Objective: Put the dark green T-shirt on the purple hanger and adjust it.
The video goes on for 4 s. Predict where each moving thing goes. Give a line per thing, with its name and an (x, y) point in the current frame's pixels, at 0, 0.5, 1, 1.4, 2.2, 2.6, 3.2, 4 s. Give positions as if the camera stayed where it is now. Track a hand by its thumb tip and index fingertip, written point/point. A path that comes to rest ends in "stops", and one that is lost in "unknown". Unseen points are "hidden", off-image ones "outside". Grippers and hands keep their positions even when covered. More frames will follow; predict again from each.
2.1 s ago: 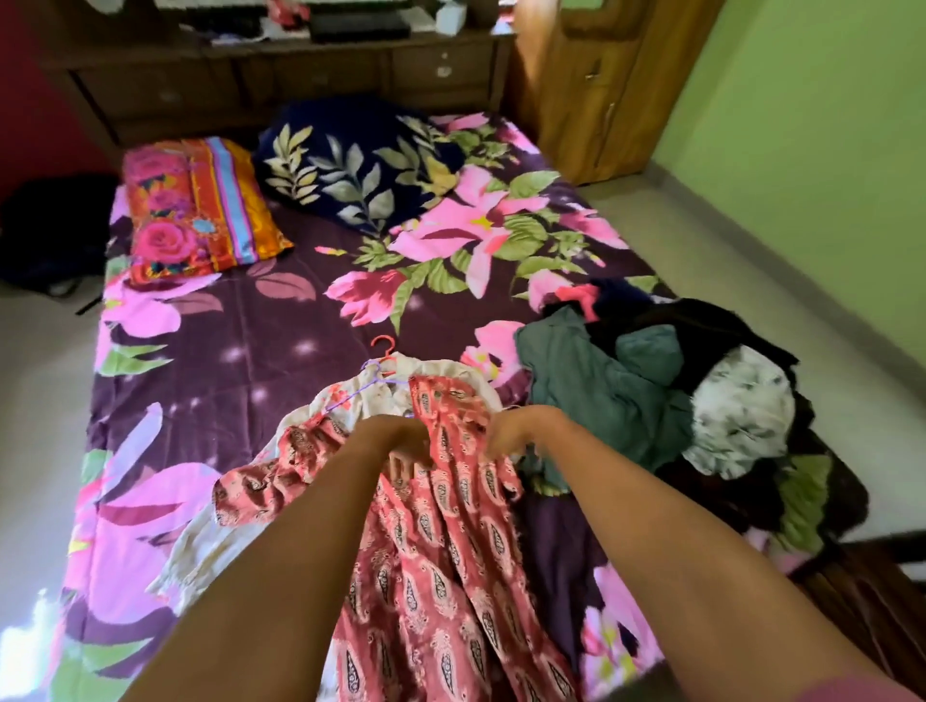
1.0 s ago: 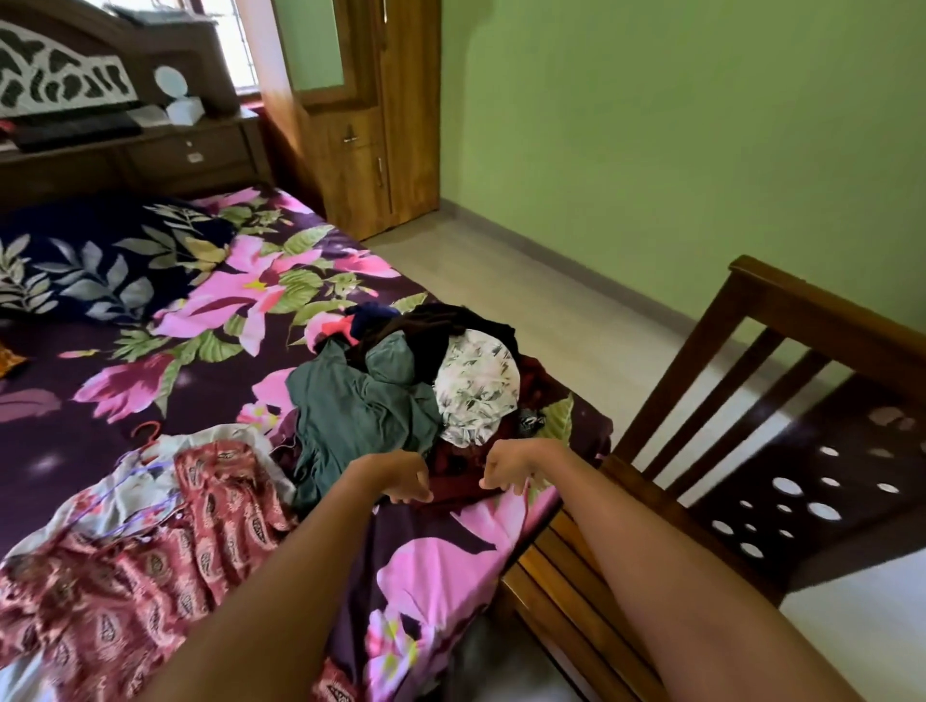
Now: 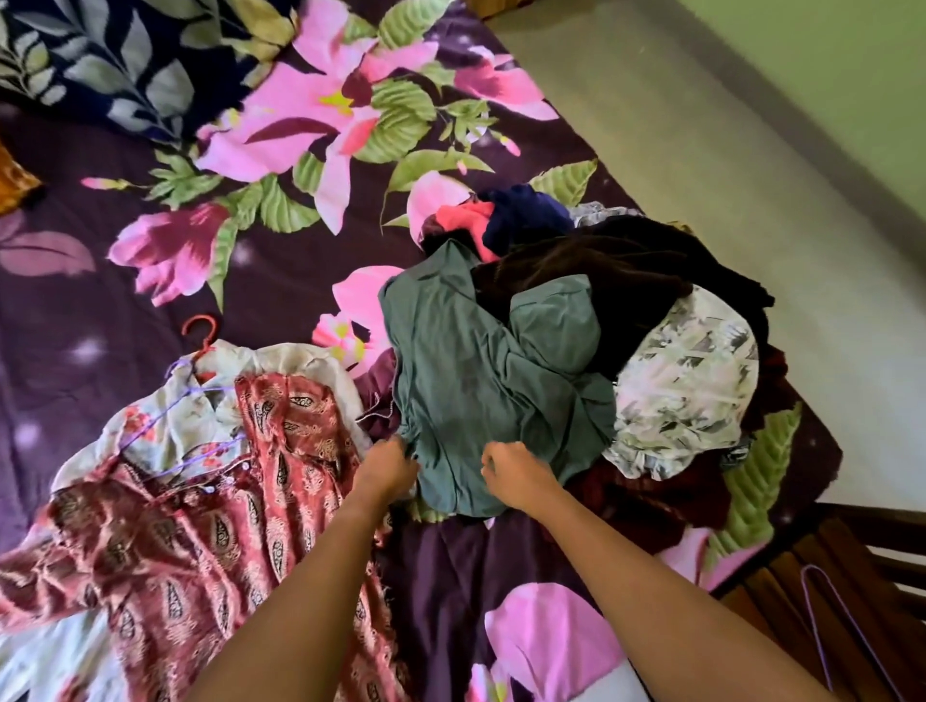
dark green T-shirt: (485, 384) (484, 375) (500, 378) (574, 424) outside outside outside outside
left hand: (417, 456)/(400, 440) (430, 410)/(416, 421) (471, 355)/(466, 375) (626, 294)/(611, 304) unknown
right hand: (486, 462)/(489, 464) (490, 433)/(490, 437) (475, 447)/(490, 412) (673, 398)/(665, 420) outside unknown

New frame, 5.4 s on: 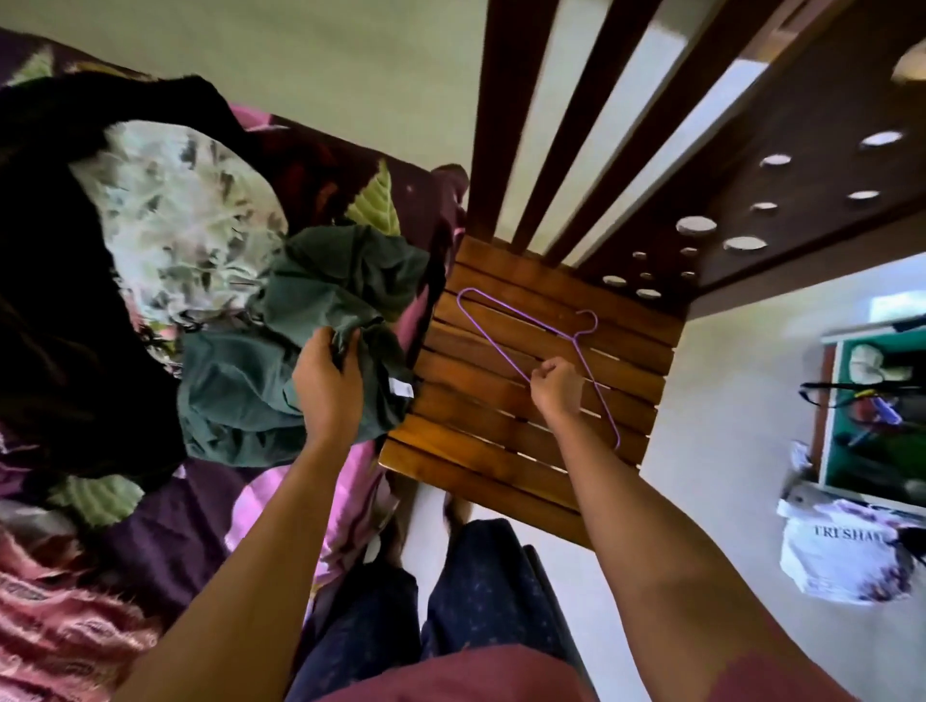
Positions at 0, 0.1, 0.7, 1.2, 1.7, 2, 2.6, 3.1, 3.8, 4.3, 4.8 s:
dark green T-shirt: (297, 347) (305, 349) (309, 347) (309, 329) (225, 395) (143, 411) (107, 441) (141, 435) (131, 436) (140, 442) (146, 447)
purple hanger: (538, 347) (540, 349) (505, 381) (480, 341) (266, 277) (95, 225) (14, 235) (42, 271) (67, 247) (59, 256) (52, 272)
left hand: (351, 333)/(345, 353) (367, 336)/(362, 354) (379, 343)/(371, 366) (320, 338)/(305, 366) outside/(7, 322) outside outside outside outside outside outside
right hand: (542, 373)/(547, 366) (550, 374)/(564, 358) (546, 403)/(556, 382) (490, 334)/(496, 325) (321, 273)/(310, 241) (114, 168)/(118, 148) outside (37, 204)/outside (97, 189)/(89, 187) (80, 169)/(25, 154) (53, 199)/(11, 202)

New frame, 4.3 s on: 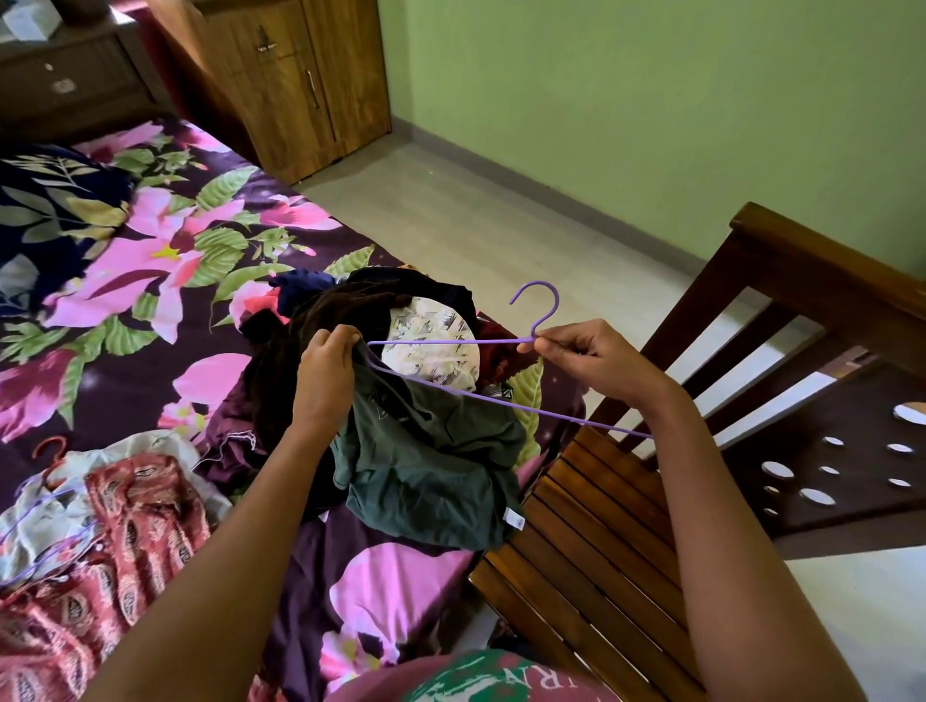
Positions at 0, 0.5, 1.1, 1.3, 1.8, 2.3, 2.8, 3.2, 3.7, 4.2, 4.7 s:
dark green T-shirt: (427, 460) (429, 464) (433, 463) (434, 463) (400, 431) (372, 424) (369, 408) (379, 403) (386, 341) (389, 285) (360, 301)
purple hanger: (492, 365) (486, 370) (477, 365) (459, 354) (433, 306) (411, 298) (354, 272) (374, 280) (319, 77) outside outside
left hand: (345, 337)/(355, 334) (345, 345)/(351, 337) (364, 345)/(371, 344) (409, 326)/(410, 329) (430, 274)/(410, 295) (403, 255)/(388, 276) (333, 245)/(320, 269) (360, 258)/(347, 279) (288, 21)/(299, 83) outside outside
right hand: (540, 345)/(521, 335) (524, 350)/(506, 346) (496, 348)/(479, 348) (471, 342)/(465, 345) (459, 302)/(451, 318) (385, 339)/(402, 341) (521, 338)/(500, 336) (533, 309)/(528, 296) (417, 113)/(424, 119) outside outside

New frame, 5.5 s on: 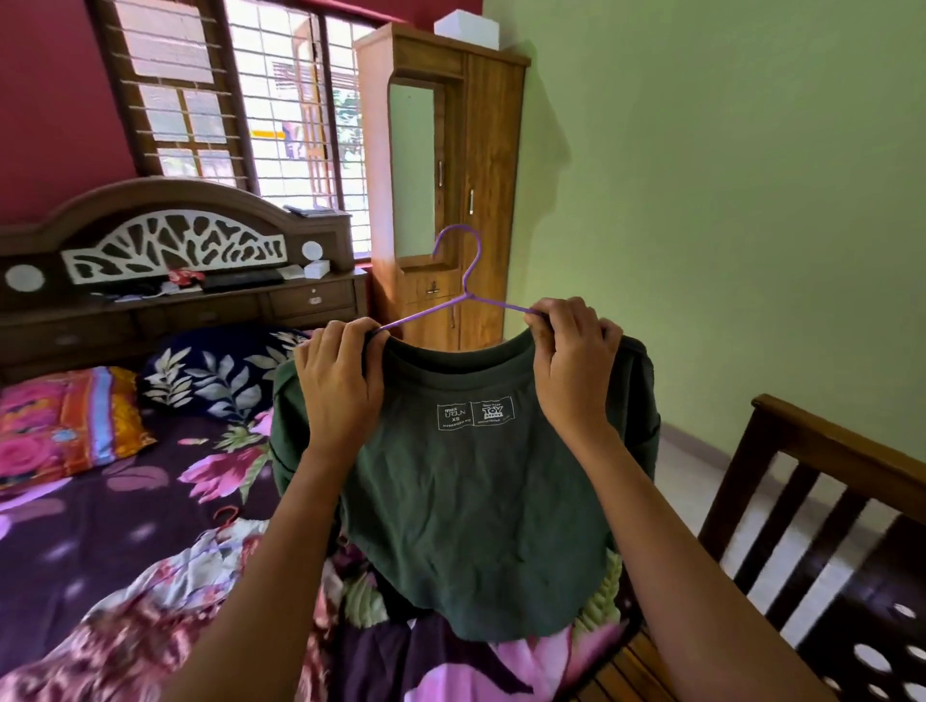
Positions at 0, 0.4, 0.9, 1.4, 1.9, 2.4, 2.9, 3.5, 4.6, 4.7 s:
dark green T-shirt: (470, 492) outside outside outside (104, 612) (173, 622) (177, 629) (154, 647) (213, 639) (217, 639)
purple hanger: (466, 298) (313, 339) (68, 398) (160, 446) (207, 503) (215, 548) stops
left hand: (370, 334)/(366, 332) (57, 457)/(61, 448) outside outside (68, 505)/(72, 514) (152, 534)/(149, 519) (162, 544)/(164, 535) (155, 576)/(154, 584) (182, 578)/(182, 583) (184, 578)/(184, 583)
right hand: (532, 313)/(533, 316) (361, 390)/(365, 379) (18, 446)/(42, 432) (111, 454)/(124, 455) (187, 471)/(195, 476) (212, 508)/(225, 495) (211, 525)/(219, 510) (184, 558)/(209, 558) (229, 538)/(234, 539) (237, 534)/(238, 532)

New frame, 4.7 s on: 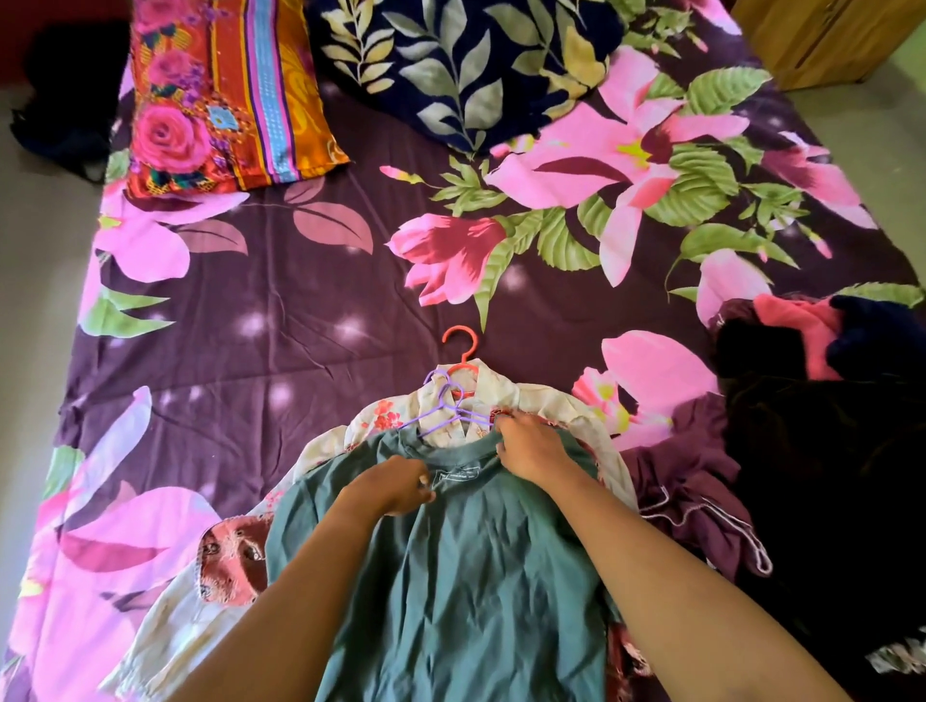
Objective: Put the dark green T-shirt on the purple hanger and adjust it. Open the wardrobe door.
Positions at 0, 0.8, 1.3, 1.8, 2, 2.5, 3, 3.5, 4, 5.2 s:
dark green T-shirt: (466, 564) (459, 564) (461, 563) (469, 573) (470, 590) (491, 618) (491, 618) hidden hidden hidden
left hand: (430, 490)/(424, 482) (417, 483)/(412, 472) (420, 476)/(417, 469) (437, 491)/(430, 479) (440, 502)/(432, 485) (496, 620)/(480, 581) unknown
right hand: (504, 440)/(500, 425) (519, 433)/(506, 412) (527, 458)/(512, 432) (499, 442)/(496, 419) (497, 460)/(498, 426) (554, 621)/(584, 613) unknown

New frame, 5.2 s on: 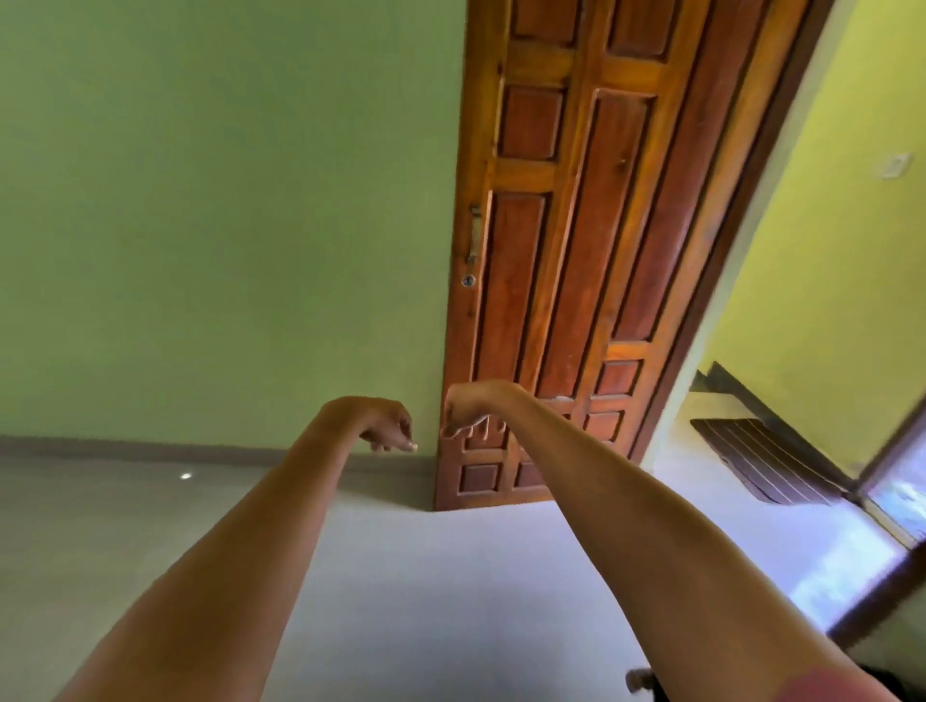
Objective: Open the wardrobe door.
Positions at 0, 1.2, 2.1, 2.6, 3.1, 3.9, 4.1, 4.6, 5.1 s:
left hand: (416, 448)/(405, 447) (211, 276)/(204, 281) (2, 237)/outside outside outside outside outside outside outside
right hand: (440, 437)/(457, 433) (218, 269)/(227, 271) (14, 225)/(19, 228) outside outside outside outside outside outside

